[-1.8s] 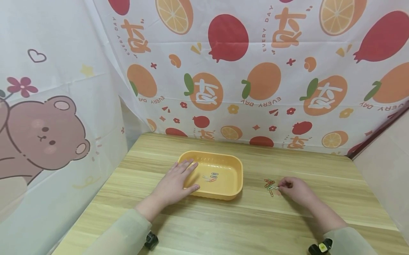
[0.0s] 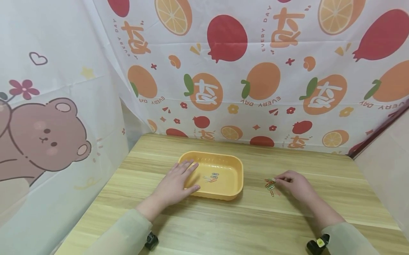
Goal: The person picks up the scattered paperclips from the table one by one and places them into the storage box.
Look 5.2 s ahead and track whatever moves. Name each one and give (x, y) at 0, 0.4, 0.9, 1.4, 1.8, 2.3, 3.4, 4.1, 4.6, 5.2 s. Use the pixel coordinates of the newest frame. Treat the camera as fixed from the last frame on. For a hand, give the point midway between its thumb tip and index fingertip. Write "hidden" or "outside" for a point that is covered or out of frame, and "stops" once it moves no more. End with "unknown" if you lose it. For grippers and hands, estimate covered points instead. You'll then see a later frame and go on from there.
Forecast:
white paperclip: (273, 180) (268, 173) (257, 167) (243, 162) (230, 163) (218, 166) (208, 175) stops
right hand: (265, 181) (258, 175) (246, 169) (233, 164) (220, 165) (208, 170) (199, 176) (197, 175) (195, 170) (201, 165)

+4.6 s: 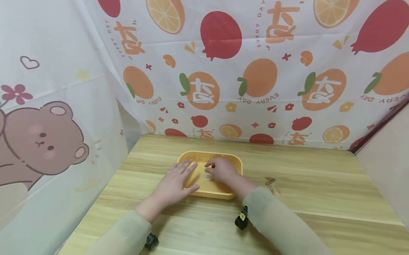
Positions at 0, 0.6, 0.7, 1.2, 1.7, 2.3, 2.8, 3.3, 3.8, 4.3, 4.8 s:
right hand: (194, 170) (199, 165) (201, 164) (220, 162) (241, 167) (258, 176) (265, 181) (267, 188) stops

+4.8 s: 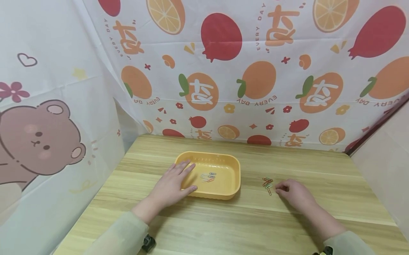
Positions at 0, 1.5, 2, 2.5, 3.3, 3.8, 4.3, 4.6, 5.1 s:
pink paperclip: (277, 191) (275, 190) (275, 189) (274, 189) (274, 190) (273, 187) (270, 183) (267, 178) (255, 169)
right hand: (266, 191) (268, 194) (265, 193) (265, 191) (264, 191) (264, 188) (261, 184) (257, 179) (246, 170)

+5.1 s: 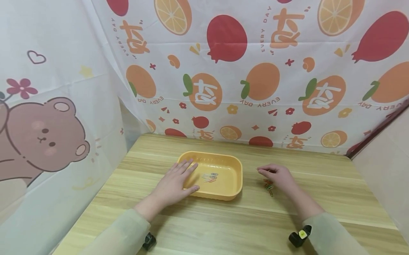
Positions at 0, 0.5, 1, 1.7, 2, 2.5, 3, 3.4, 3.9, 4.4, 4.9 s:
pink paperclip: (258, 169) (243, 166) (227, 165) (216, 172) (216, 179) (217, 184) stops
right hand: (248, 170) (233, 166) (217, 165) (205, 174) (206, 182) (208, 185) (203, 181) (204, 177) (214, 169) (232, 166) (250, 174)

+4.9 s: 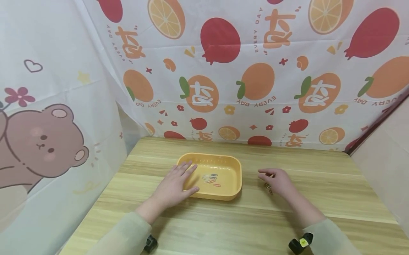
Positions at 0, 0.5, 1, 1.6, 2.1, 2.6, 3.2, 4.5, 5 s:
red paperclip: hidden (266, 183) (266, 183) (266, 183) (266, 183) (267, 183) (267, 183) (266, 173) (257, 167)
right hand: (249, 174) (263, 179) (262, 180) (260, 182) (261, 183) (261, 183) (262, 183) (258, 174) (247, 168)

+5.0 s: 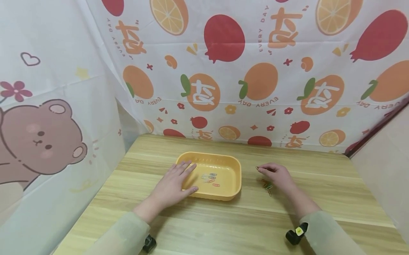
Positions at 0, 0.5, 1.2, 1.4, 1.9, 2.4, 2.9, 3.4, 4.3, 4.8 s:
red paperclip: (258, 168) (243, 163) (228, 162) (223, 163) (215, 164) (209, 172) (208, 184) stops
right hand: (247, 169) (233, 164) (218, 164) (213, 164) (204, 166) (198, 174) (198, 186) (198, 186) (194, 176) (203, 169)

